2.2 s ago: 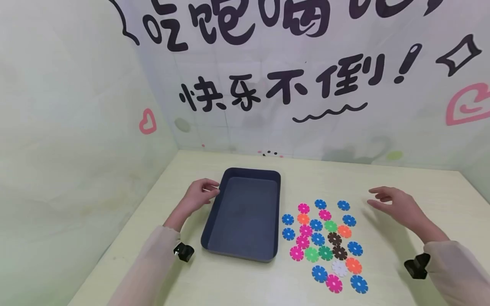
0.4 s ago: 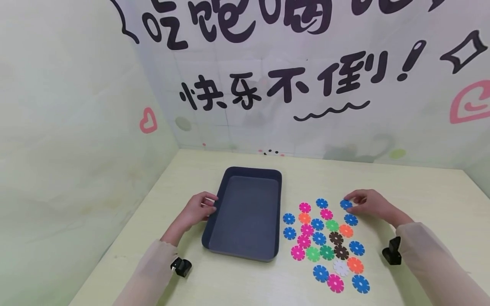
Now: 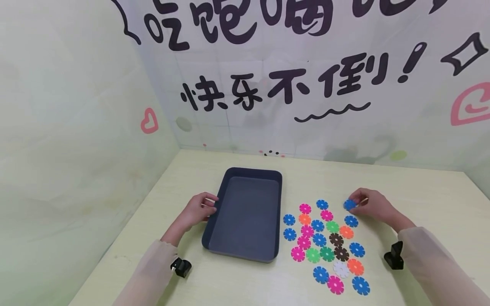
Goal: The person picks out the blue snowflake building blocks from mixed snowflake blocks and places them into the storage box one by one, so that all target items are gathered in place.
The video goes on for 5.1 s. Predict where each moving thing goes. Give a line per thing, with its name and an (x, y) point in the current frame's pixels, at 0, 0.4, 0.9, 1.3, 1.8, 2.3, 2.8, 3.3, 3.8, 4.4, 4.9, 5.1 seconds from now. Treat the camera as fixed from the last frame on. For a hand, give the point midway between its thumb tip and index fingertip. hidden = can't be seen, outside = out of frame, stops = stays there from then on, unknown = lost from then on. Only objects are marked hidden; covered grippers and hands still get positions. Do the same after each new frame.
blue snowflake block: (350, 205) (346, 201) (307, 192) (264, 188) (233, 190) (226, 215) (223, 222) stops
right hand: (352, 207) (351, 200) (311, 190) (267, 185) (236, 187) (227, 211) (223, 218) (223, 215) (245, 193) (308, 191) (326, 202) (326, 203)

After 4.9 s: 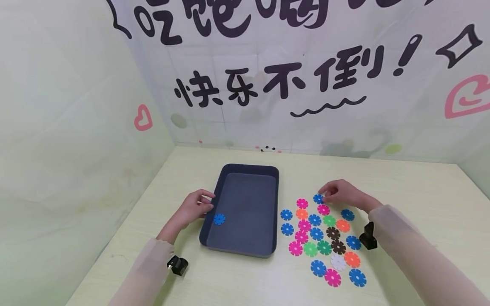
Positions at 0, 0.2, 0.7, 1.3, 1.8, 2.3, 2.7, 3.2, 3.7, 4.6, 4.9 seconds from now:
blue snowflake block: (318, 199) (319, 199) (318, 198) (319, 199) (318, 197) (294, 188) (263, 189) (234, 191) (222, 203) (222, 209) (222, 209)
right hand: (323, 197) (322, 199) (322, 199) (323, 199) (322, 193) (296, 185) (264, 185) (236, 187) (223, 199) (223, 198) (228, 187)

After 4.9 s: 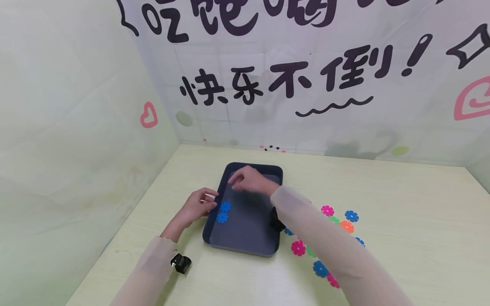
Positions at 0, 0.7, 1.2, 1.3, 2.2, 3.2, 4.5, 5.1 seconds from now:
blue snowflake block: (290, 214) (290, 214) (290, 214) (290, 213) (290, 213) (288, 211) (230, 189) (229, 195)
right hand: (232, 186) (281, 191) (292, 213) (291, 214) (291, 216) (288, 210) (231, 185) (231, 190)

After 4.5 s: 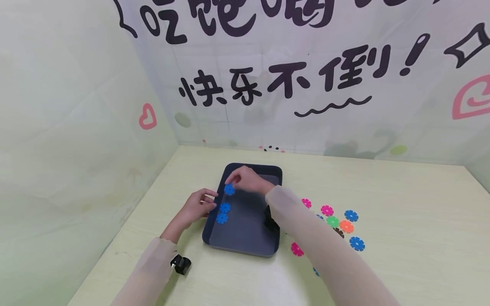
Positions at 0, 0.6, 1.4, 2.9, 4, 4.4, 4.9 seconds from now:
blue snowflake block: (290, 229) (290, 229) (290, 229) (292, 230) (267, 200) (244, 181) (228, 186)
right hand: (230, 186) (230, 191) (252, 181) (292, 233) (266, 197) (245, 177) (230, 183)

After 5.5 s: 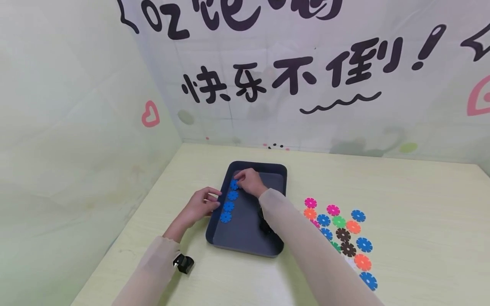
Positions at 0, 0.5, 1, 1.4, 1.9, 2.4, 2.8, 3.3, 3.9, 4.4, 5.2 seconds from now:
blue snowflake block: (358, 216) (358, 216) (358, 216) (358, 216) (358, 216) (359, 216) (363, 215) (342, 207) (272, 194) (248, 173) (239, 173)
right hand: (236, 181) (238, 177) (272, 174) (331, 189) (359, 216) (361, 218) (365, 217) (345, 207) (275, 190) (251, 170) (243, 171)

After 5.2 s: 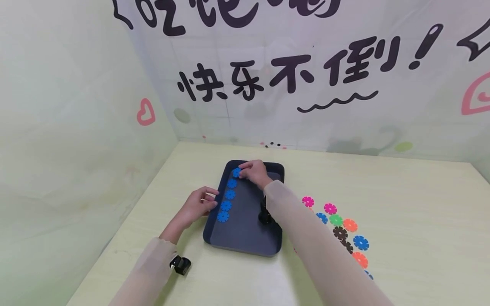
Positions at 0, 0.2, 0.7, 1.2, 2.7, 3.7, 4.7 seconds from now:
blue snowflake block: (322, 218) (322, 218) (322, 218) hidden (321, 218) (322, 219) (254, 217)
right hand: (240, 170) (239, 171) (237, 172) (239, 162) (324, 220) (324, 221) (254, 216)

